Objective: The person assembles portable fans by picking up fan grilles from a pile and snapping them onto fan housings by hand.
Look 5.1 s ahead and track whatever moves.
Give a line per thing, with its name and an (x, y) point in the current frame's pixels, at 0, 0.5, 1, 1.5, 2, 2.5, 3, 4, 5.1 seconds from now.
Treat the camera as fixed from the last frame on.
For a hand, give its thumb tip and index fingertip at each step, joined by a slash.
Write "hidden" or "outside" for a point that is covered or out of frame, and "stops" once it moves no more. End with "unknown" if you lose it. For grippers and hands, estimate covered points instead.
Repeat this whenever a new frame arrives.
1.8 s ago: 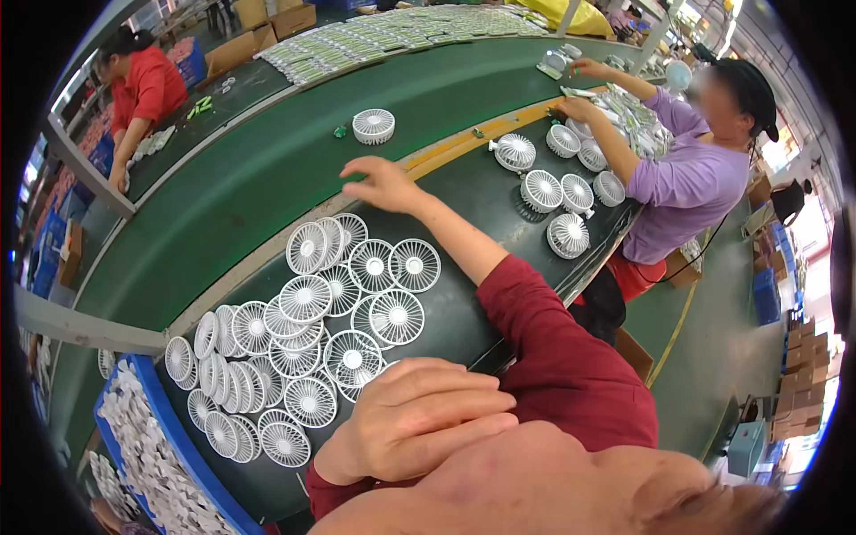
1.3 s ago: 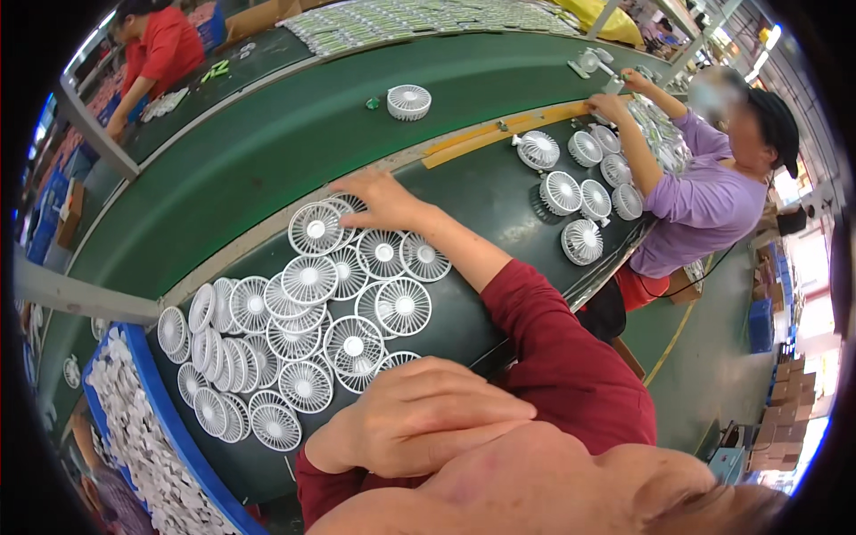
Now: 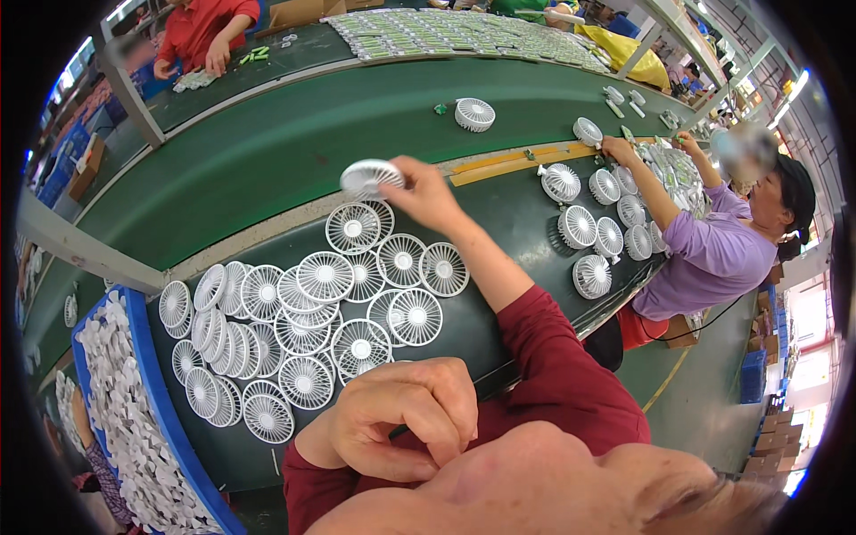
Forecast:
white round fan grille: (372, 178) (431, 177) (421, 176) (423, 174) (423, 175) (421, 174) (421, 176) (420, 175) hidden
left hand: (446, 471)/(443, 460) (430, 454)/(448, 426) (434, 461)/(468, 421) (440, 465)/(484, 416) (437, 477)/(493, 419) (429, 486)/(455, 445) (439, 482)/(470, 441) (441, 476)/(456, 447) (437, 478)/(449, 444)
right hand: (378, 192)/(378, 179) (422, 188)/(430, 152) (407, 193)/(414, 157) stops

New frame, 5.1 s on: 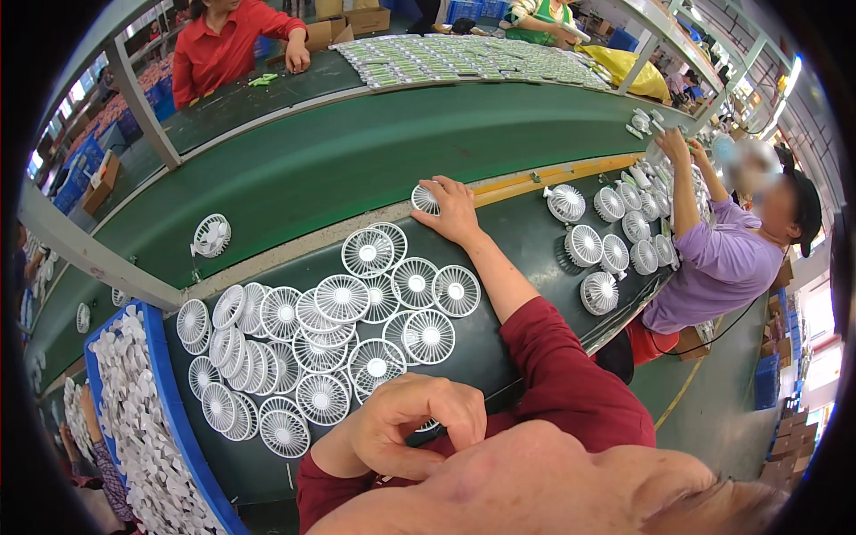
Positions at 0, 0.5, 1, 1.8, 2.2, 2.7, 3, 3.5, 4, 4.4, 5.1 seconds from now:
white round fan grille: hidden hidden (426, 200) (427, 201) (427, 199) (426, 201) (424, 201) (426, 199) (425, 200) (427, 201) (397, 176)
left hand: (447, 477)/(458, 445) (444, 479)/(455, 447) (450, 466)/(457, 442) (464, 469)/(466, 449) (470, 475)/(470, 451) (456, 472)/(451, 449) (459, 476)/(448, 450) (474, 463)/(457, 434) (479, 462)/(467, 431) (484, 449)/(473, 428) (467, 441)/(460, 421)

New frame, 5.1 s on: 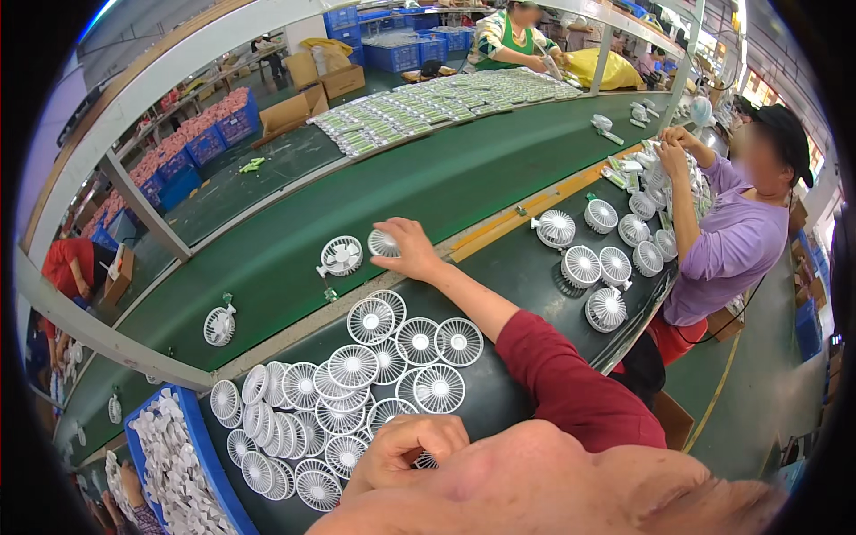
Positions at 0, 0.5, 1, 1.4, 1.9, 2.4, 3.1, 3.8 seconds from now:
white round fan grille: (385, 242) (343, 248) (375, 320) (610, 473) (627, 336) (383, 307) (525, 180) (525, 180)
white fan housing with blades: (341, 255) (346, 254) (337, 306) (346, 365) (384, 363) (353, 314) (525, 185) (525, 185)
white round fan grille: (370, 321) (370, 321) (370, 321) (370, 321) (370, 321) (370, 323) (370, 325) (383, 276)
white fan housing with blades: (219, 326) (219, 326) (219, 326) (219, 326) (219, 326) (219, 326) (284, 290) (344, 303)
left hand: (455, 484)/(448, 467) (445, 467)/(436, 456) (360, 329)/(306, 305) (290, 358)/(296, 314) (329, 369)/(287, 328) (326, 329)/(310, 307) (272, 275)/(259, 257) (299, 291)/(303, 281)
right hand: (374, 261)/(376, 225) (344, 269)/(338, 235) (339, 315)/(320, 270) (362, 406)/(310, 324) (350, 373)/(306, 314) (332, 314)/(322, 282) (379, 352)/(354, 320) (368, 263)/(357, 254)

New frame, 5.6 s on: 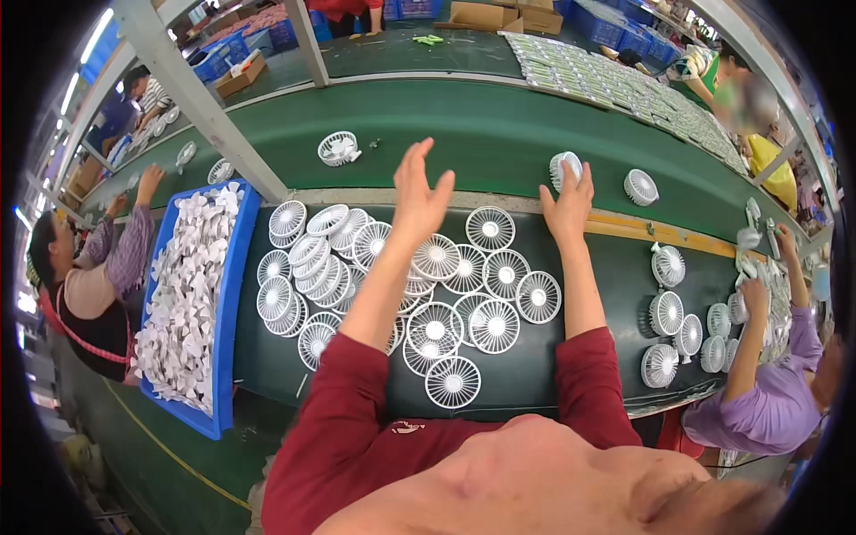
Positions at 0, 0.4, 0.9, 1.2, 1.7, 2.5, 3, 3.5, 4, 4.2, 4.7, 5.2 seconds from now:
white round fan grille: (568, 170) (703, 206) stops
white fan housing with blades: (563, 173) (700, 209) stops
white round fan grille: (490, 229) (488, 226) (500, 189) (543, 185) (496, 211) (476, 199) (553, 162) (663, 196) stops
white fan housing with blades: (338, 148) (351, 150) (375, 145) (465, 180) (481, 211) (467, 203) (551, 166) (665, 198) stops
white round fan grille: (538, 297) (538, 297) (538, 297) (538, 297) (538, 297) (538, 297) (538, 297) (536, 287) (549, 224) (533, 225) stops
white round fan grille: (506, 274) (506, 274) (506, 274) (506, 274) (506, 274) (506, 274) (506, 274) (506, 274) (506, 274) (514, 269) (522, 245) (517, 257)
left hand: (446, 177)/(423, 142) (347, 147)/(349, 120) (355, 140)/(346, 141) (422, 155)/(438, 157) (422, 182)/(449, 173) (452, 209)/(443, 178) (484, 216)/(467, 180) (479, 213)/(477, 187) (485, 241)/(489, 224) (488, 261)/(494, 241) (490, 244)/(498, 219) (498, 263)/(503, 240)
right hand: (537, 189)/(558, 165) (473, 239)/(474, 203) (482, 193)/(492, 186) (488, 198)/(506, 191) (443, 232)/(451, 179) (473, 213)/(458, 181) (528, 179)/(556, 154) (499, 296)/(512, 254) (518, 218)/(532, 214) (501, 233)/(520, 223) unknown

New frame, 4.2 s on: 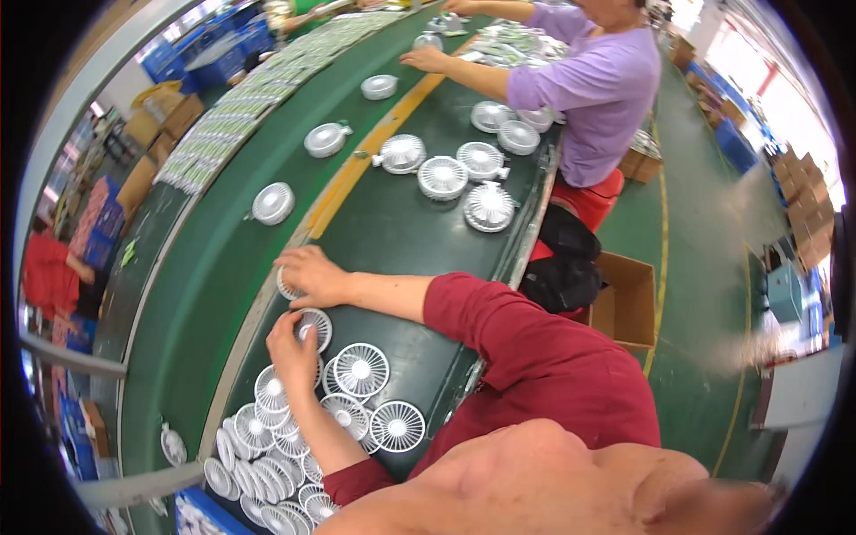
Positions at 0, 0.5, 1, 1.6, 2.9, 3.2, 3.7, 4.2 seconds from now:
white round fan grille: (292, 281) (292, 279) (292, 278) (291, 277) (291, 280) (290, 280) (284, 256) (292, 269)
white round fan grille: (310, 330) (284, 323) (298, 327) (299, 329) (300, 328) (301, 336) (305, 332) (307, 332)
left hand: (312, 331)/(298, 316) (294, 325)/(275, 308) (316, 325)/(297, 310) (315, 324)/(284, 305) (295, 320)/(287, 304) (294, 324)/(285, 313) (314, 326)/(298, 315) (314, 326)/(298, 314)

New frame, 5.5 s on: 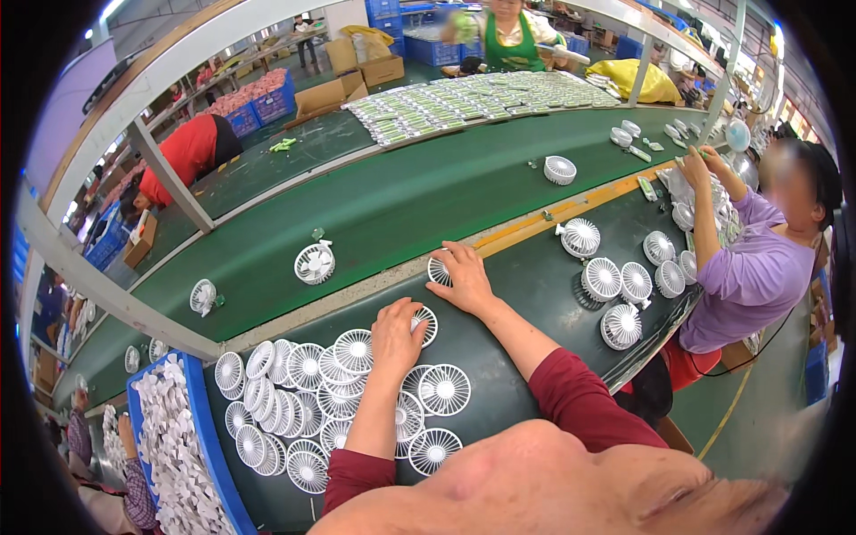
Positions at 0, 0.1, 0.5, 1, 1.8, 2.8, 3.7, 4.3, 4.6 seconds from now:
white round fan grille: (443, 270) (444, 270) (443, 266) (436, 272) (449, 269) (383, 305) (441, 212) stops
white fan housing with blades: (314, 263) (314, 263) (314, 263) (314, 263) (370, 250) (369, 307) (442, 218) stops
white round fan grille: (416, 326) (418, 325) (418, 323) (411, 330) (410, 324) (410, 324) (410, 324) (410, 328) (383, 272)
white fan housing with blades: (203, 297) (203, 297) (203, 297) (203, 297) (203, 297) (203, 297) (265, 261) (283, 261) (303, 268)
left hand: (422, 325)/(416, 306) (424, 325)/(419, 305) (423, 322)/(417, 303) (420, 326)/(414, 308) (351, 237)/(346, 236) (332, 302)/(328, 281) (268, 264)/(265, 242) (263, 254)/(258, 252) (280, 262)/(288, 249)
right hand: (431, 285)/(435, 254) (434, 283)/(437, 253) (432, 281)/(436, 251) (427, 288)/(431, 256) (429, 283)/(435, 253) (360, 320)/(350, 280) (426, 293)/(415, 261) (415, 355)/(390, 310) (377, 306)/(372, 243)

